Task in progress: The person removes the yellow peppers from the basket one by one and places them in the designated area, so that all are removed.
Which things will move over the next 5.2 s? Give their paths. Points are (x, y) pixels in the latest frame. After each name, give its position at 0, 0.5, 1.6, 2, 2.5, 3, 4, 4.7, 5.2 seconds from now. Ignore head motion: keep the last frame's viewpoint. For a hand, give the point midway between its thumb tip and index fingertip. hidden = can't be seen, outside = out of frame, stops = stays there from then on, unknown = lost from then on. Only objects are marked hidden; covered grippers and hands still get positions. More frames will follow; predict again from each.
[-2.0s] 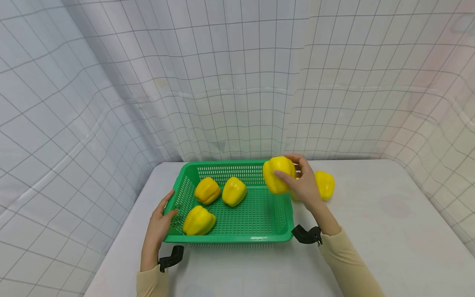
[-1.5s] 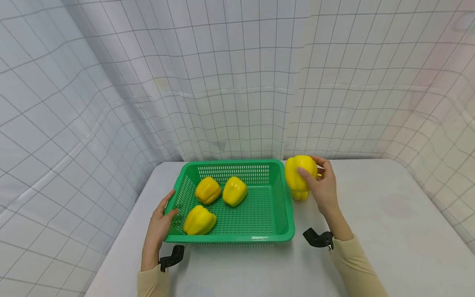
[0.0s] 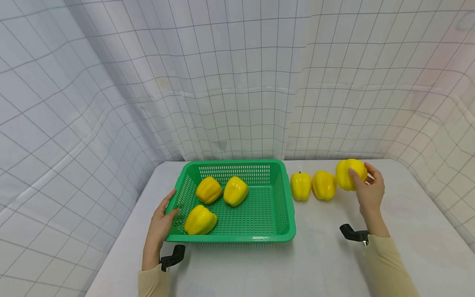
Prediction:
yellow bell pepper: (351, 174) (354, 176) (349, 186) stops
right hand: (350, 166) (353, 169) (352, 179) (354, 182) (353, 183) (353, 183) (345, 168) (305, 167) (273, 170)

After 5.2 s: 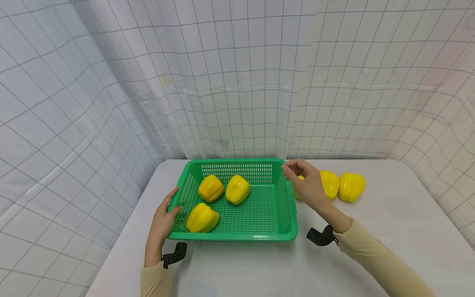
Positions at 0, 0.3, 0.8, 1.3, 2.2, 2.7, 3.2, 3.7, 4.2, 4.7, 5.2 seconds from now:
right hand: (276, 169) (261, 168) (238, 171) (233, 175) (227, 179) (229, 182) (228, 185) (228, 188) (229, 190) (231, 185) (233, 182)

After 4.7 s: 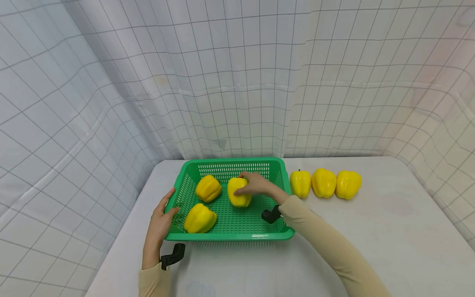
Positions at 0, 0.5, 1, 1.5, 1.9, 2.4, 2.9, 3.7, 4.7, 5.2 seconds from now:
yellow bell pepper: (240, 192) (240, 189) (247, 183) (260, 177) (272, 175) (294, 180) (307, 188) (310, 204) (307, 210) (307, 210)
right hand: (229, 185) (231, 182) (239, 175) (252, 169) (265, 167) (288, 170) (302, 178) (305, 196) (303, 202) (304, 202)

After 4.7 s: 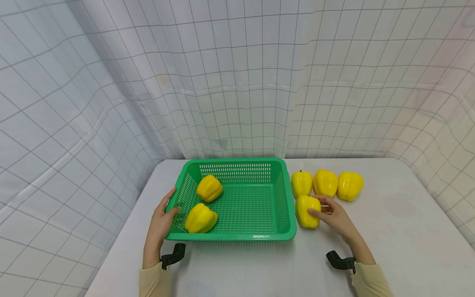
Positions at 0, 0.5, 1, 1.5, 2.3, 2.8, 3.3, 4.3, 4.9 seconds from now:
right hand: (304, 203) (305, 203) (306, 202) (309, 197) (281, 184) (243, 190) (219, 196) (195, 209) (193, 212)

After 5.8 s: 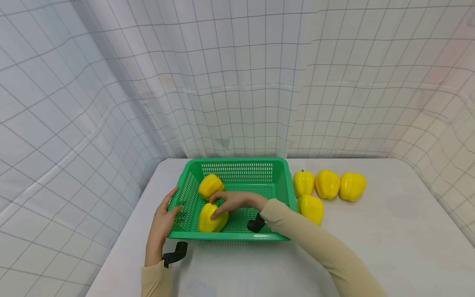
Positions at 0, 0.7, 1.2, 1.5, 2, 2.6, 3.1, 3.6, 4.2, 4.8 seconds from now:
yellow bell pepper: (213, 218) (220, 218) (221, 217) (223, 213) (231, 199) (243, 195) (262, 189) (282, 190) (321, 190) (342, 201)
right hand: (204, 211) (208, 210) (211, 207) (214, 201) (221, 188) (232, 183) (251, 176) (276, 177) (319, 177) (338, 188)

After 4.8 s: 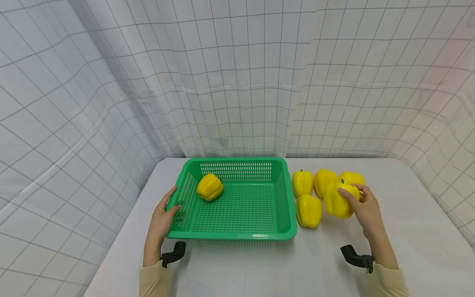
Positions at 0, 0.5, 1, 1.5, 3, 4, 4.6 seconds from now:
yellow bell pepper: (341, 200) (338, 209) stops
right hand: (337, 187) (335, 196) (332, 200) (335, 203) (339, 206) (320, 176) (259, 170)

